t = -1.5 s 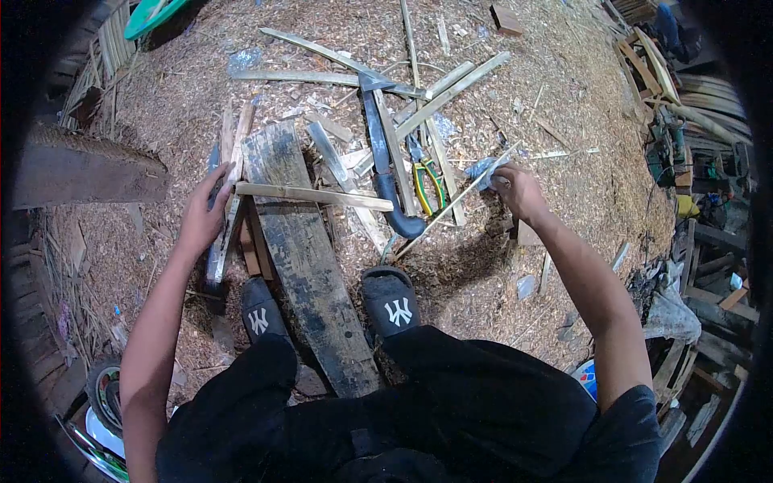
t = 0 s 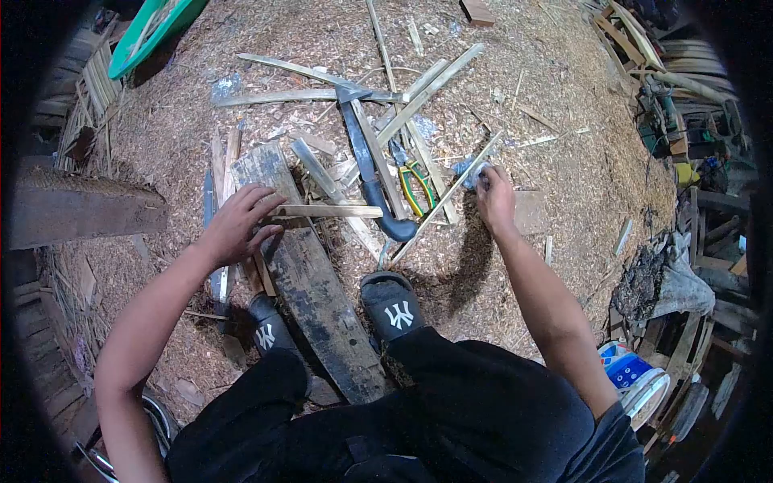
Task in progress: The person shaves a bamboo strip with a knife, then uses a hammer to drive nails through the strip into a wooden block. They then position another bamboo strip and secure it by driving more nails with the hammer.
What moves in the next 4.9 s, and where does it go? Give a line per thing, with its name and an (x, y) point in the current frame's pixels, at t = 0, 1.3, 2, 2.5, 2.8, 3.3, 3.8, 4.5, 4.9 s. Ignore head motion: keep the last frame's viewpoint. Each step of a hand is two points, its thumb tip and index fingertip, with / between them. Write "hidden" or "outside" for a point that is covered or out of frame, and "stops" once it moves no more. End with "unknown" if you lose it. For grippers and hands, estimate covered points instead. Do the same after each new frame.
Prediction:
L-shaped frame of joined wooden strips: (302, 210) (262, 211) (255, 213) (249, 209) (245, 210) (270, 205) (267, 211) stops
small metal nail: hidden hidden hidden hidden hidden (288, 164) (250, 185) (240, 191) (244, 188)
left hand: (276, 229)/(282, 197) (214, 224)/(217, 194) (232, 246)/(216, 215) (222, 240)/(217, 210) (211, 239)/(211, 208) (231, 230)/(236, 193) stops
right hand: (482, 180)/(482, 170) (481, 130)/(488, 127) (422, 129)/(420, 120) (351, 147)/(350, 140) (346, 147)/(347, 142) (292, 164)/(294, 156) (248, 180)/(249, 176) (244, 189)/(244, 184) (247, 182)/(247, 176)

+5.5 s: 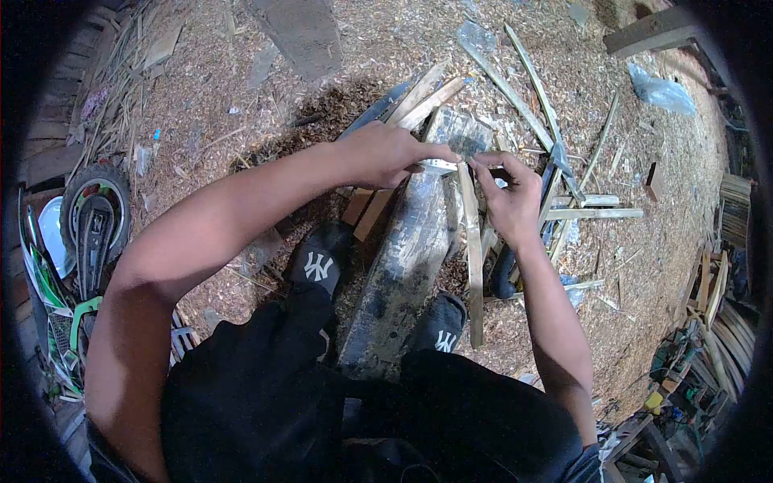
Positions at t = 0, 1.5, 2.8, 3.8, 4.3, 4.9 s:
L-shaped frame of joined wooden strips: (469, 197) (472, 209) (475, 219) (459, 220) (426, 217) (413, 221)
left hand: (408, 174)/(458, 158) (421, 170)/(455, 154) (455, 165)/(460, 157) (454, 170)/(459, 161) (427, 180)/(435, 169) (398, 200)/(436, 180)
right hand: (477, 165)/(479, 159) (477, 164)/(480, 160) (475, 162)/(482, 167) (470, 180)/(471, 174) (490, 170)/(487, 168) (464, 206)/(466, 196)

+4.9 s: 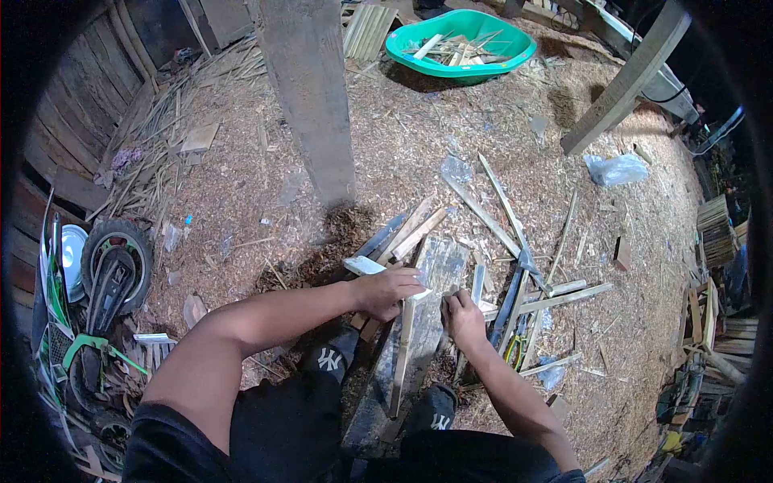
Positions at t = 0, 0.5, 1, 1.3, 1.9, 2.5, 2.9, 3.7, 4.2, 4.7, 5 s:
L-shaped frame of joined wooden strips: (408, 321) (414, 317) (437, 302) (442, 306) stops
left hand: (397, 306)/(425, 290) (404, 293)/(427, 282) (422, 283)/(429, 268) (429, 288)/(427, 275) (430, 291)/(430, 281) (429, 291)/(435, 279) (430, 290)/(435, 278) (429, 290)/(434, 278) stops
right hand: (448, 309)/(449, 301) (454, 311)/(454, 299) (469, 288)/(469, 282) (469, 279)/(466, 268) (453, 281)/(452, 272) (455, 281)/(456, 276) stops

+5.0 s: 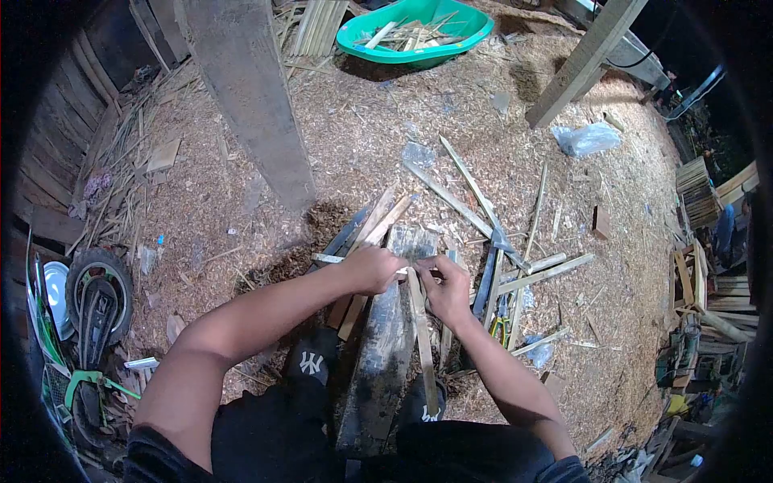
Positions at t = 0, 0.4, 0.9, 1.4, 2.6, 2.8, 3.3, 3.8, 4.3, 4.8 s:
L-shaped frame of joined wooden strips: (417, 298) (415, 299) (439, 312) (446, 329) (422, 313) stops
small metal nail: (412, 263) (410, 265) (438, 274) (446, 295) (421, 280) (421, 280) (422, 280) stops
left hand: (400, 279)/(397, 271) (398, 279)/(397, 271) (420, 289)/(418, 276) (424, 307)/(427, 290) (404, 289)/(406, 278) (404, 292)/(406, 281) (404, 292)/(399, 285) (403, 291)/(402, 282) (404, 293)/(403, 283) (409, 289)/(412, 274)
right hand: (423, 270)/(425, 267) (421, 271)/(421, 267) (446, 281)/(447, 274) (454, 301)/(460, 297) (428, 286)/(433, 287) (428, 286)/(433, 286) (429, 287)/(431, 285) (429, 285)/(431, 281) stops

